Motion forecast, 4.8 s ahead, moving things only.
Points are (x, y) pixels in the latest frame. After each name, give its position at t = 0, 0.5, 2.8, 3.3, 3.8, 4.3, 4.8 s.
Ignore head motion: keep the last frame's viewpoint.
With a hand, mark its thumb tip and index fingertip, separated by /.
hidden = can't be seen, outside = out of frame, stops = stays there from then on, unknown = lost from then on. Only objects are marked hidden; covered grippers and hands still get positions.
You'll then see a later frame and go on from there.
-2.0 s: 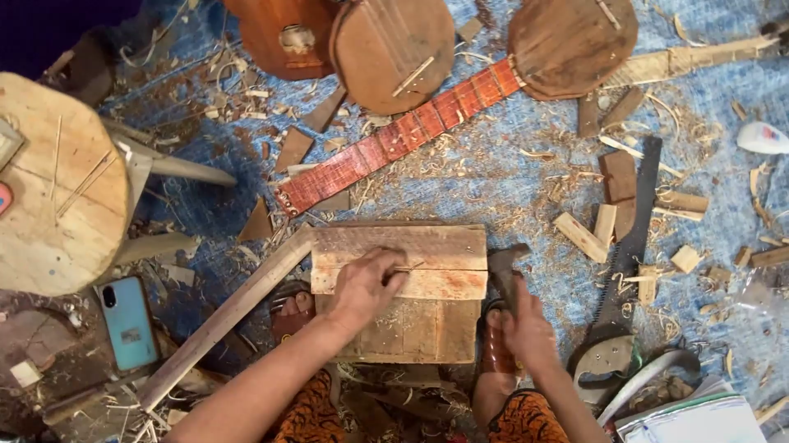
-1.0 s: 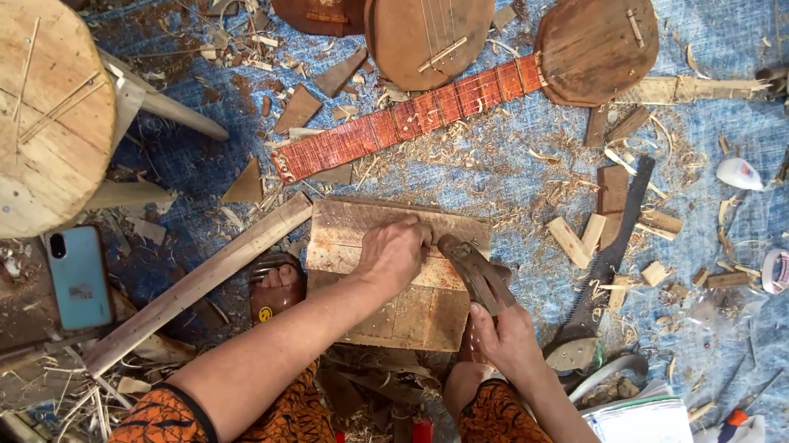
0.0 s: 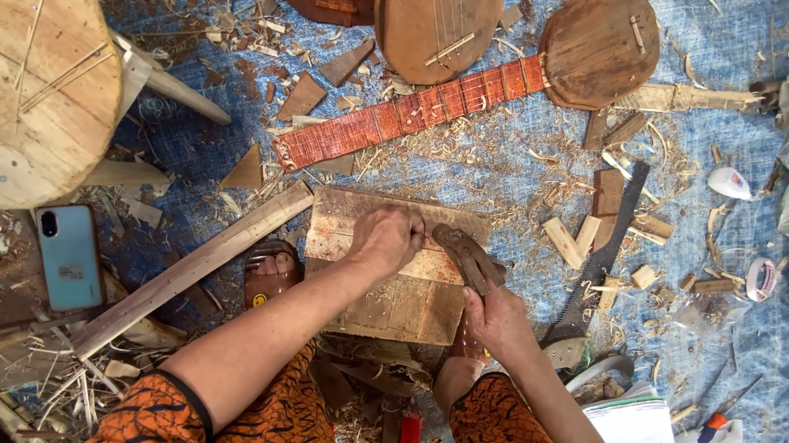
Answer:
claw hammer: (470, 262) (463, 267) (524, 265) (505, 264) (473, 263) (472, 267) (478, 272)
left hand: (410, 235)/(412, 242) (415, 240)/(417, 243) (422, 217)/(414, 223) (435, 225)/(440, 232) (412, 230)/(414, 235) (414, 229)/(418, 235) (407, 225)/(410, 231)
right hand: (468, 289)/(481, 301) (460, 287)/(471, 257) (511, 293)/(515, 265) (491, 298)/(500, 267) (466, 294)/(473, 270) (465, 295)/(485, 263) (467, 296)/(466, 267)

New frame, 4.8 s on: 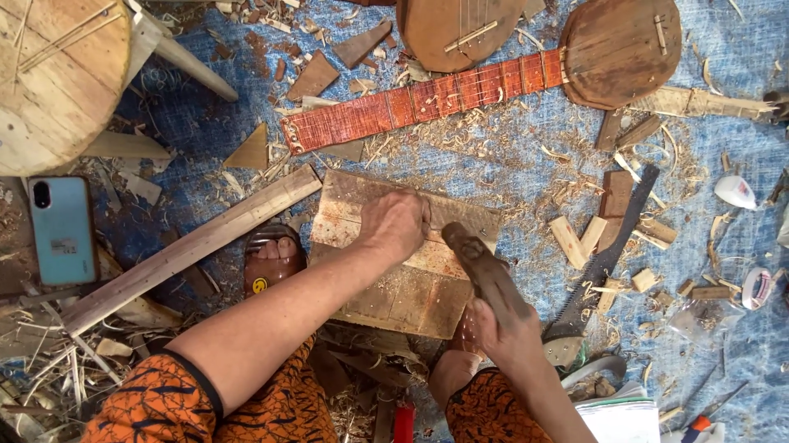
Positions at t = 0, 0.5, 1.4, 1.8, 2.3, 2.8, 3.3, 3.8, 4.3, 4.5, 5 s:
claw hammer: (483, 271) (471, 259) (471, 260) (470, 258) (507, 273) (495, 259) (502, 257) (505, 249) (490, 255) (490, 262) (481, 249)
left hand: (409, 219)/(412, 226) (412, 221)/(418, 226) (413, 220)/(412, 227) (406, 219)/(412, 229) (419, 212)/(420, 224) (414, 217)/(421, 226) (405, 212)/(424, 213) (425, 221)/(424, 225) (424, 223)/(424, 227) (422, 215)/(423, 224) (422, 218)/(428, 223)
right hand: (471, 294)/(471, 265) (463, 287)/(458, 238) (471, 285)/(475, 267) (460, 284)/(460, 235) (500, 302)/(496, 284) (486, 288)/(488, 276) (488, 278)/(484, 247) (496, 280)/(500, 244) (482, 287)/(488, 270) (480, 288)/(483, 273) (472, 281)/(477, 277)

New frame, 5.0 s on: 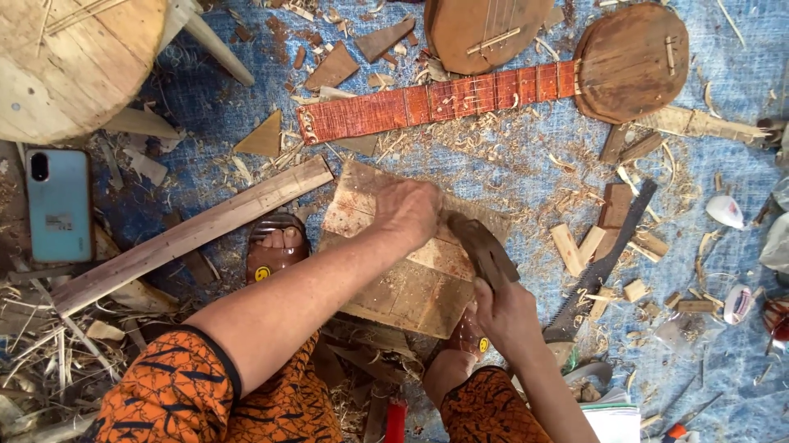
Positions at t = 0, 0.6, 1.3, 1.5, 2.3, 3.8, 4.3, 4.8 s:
claw hammer: (485, 252) (508, 262) (510, 254) (499, 259) (502, 263) (489, 267) (487, 250) (495, 252)
left hand: (428, 217)/(434, 222) (428, 215)/(434, 228) (436, 222)/(433, 227) (423, 216)/(431, 224) (437, 222)/(429, 226) (424, 220)/(421, 234) (426, 214)/(427, 225) (419, 211)/(409, 192)
right hand: (474, 284)/(477, 280) (493, 282)/(481, 245) (499, 287)/(512, 257) (489, 289)/(497, 264) (489, 292)/(498, 285) (478, 300)/(488, 298) (477, 284)/(492, 290) (481, 286)/(494, 296)

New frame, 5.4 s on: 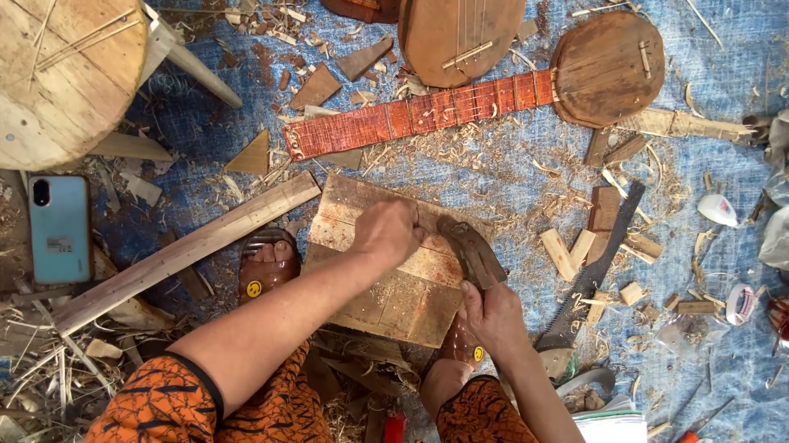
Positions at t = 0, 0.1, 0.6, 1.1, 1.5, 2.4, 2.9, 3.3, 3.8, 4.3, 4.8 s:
claw hammer: (473, 252) (473, 254) (478, 265) (474, 250) (477, 245) (502, 253) (501, 256) (504, 257) (505, 258) (480, 261) (497, 252)
left hand: (414, 234)/(411, 236) (415, 235)/(410, 235) (415, 224)/(412, 228) (411, 219)/(420, 217) (418, 226)/(416, 231) (433, 233)/(427, 220) (430, 220)/(416, 218) (405, 192)/(394, 192) (400, 200)/(403, 203) (426, 232)/(426, 233) (427, 216)/(427, 219)
right hand: (472, 289)/(476, 277) (472, 290)/(477, 271) (473, 294)/(470, 270) (461, 279)/(469, 267) (469, 274)/(477, 266) (490, 292)/(490, 295) (485, 289)/(484, 294) (485, 291)/(493, 267) (487, 295)/(497, 310) (474, 291)/(474, 270) (480, 285)/(482, 271)

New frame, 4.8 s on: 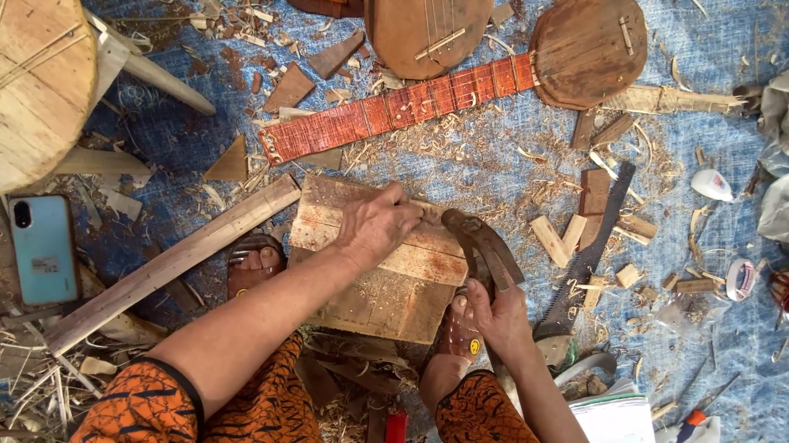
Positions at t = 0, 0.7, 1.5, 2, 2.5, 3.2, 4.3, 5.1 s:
claw hammer: (485, 247) (462, 248) (470, 247) (467, 243) (478, 253) (493, 247) (471, 256) (461, 250)
left hand: (413, 215)/(413, 217) (409, 222)/(410, 231) (418, 230)/(421, 233) (411, 232)/(414, 230) (408, 225)/(409, 237) (419, 230)/(418, 227) (410, 220)/(404, 232) (418, 217)/(408, 234)
right hand: (468, 282)/(471, 267) (456, 283)/(468, 281) (461, 279)/(472, 278) (462, 275)/(472, 258) (467, 285)/(476, 279) (477, 278)/(493, 242) (462, 290)/(474, 270) (461, 283)/(476, 294)

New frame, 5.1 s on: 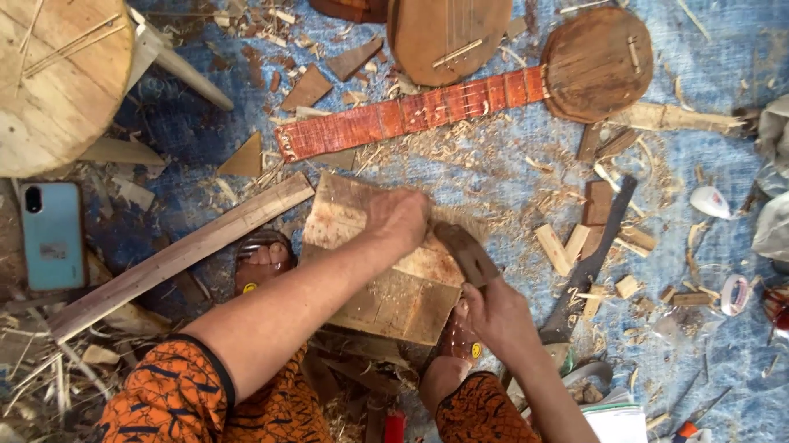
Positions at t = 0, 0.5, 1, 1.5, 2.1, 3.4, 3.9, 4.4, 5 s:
claw hammer: (469, 255) (484, 259) (499, 258) (496, 256) (467, 246) (526, 265) (538, 267) (599, 340) (580, 384)
short thin metal wire: hidden hidden (438, 223) hidden hidden hidden hidden (197, 312) hidden
left hand: (428, 221)/(417, 237) (419, 214)/(417, 229) (429, 230)/(420, 236) (432, 225)/(423, 222) (431, 218)/(428, 229) (439, 221)/(443, 221) (445, 227)/(443, 233) (225, 250)/(233, 240) (421, 396)/(423, 362)
right hand: (468, 287)/(482, 299) (479, 292)/(486, 285) (489, 293)/(483, 274) (485, 287)/(492, 257) (464, 280)/(480, 294) (513, 296)/(516, 262) (518, 300)/(530, 267) (563, 379)/(578, 344) (564, 412)/(586, 376)

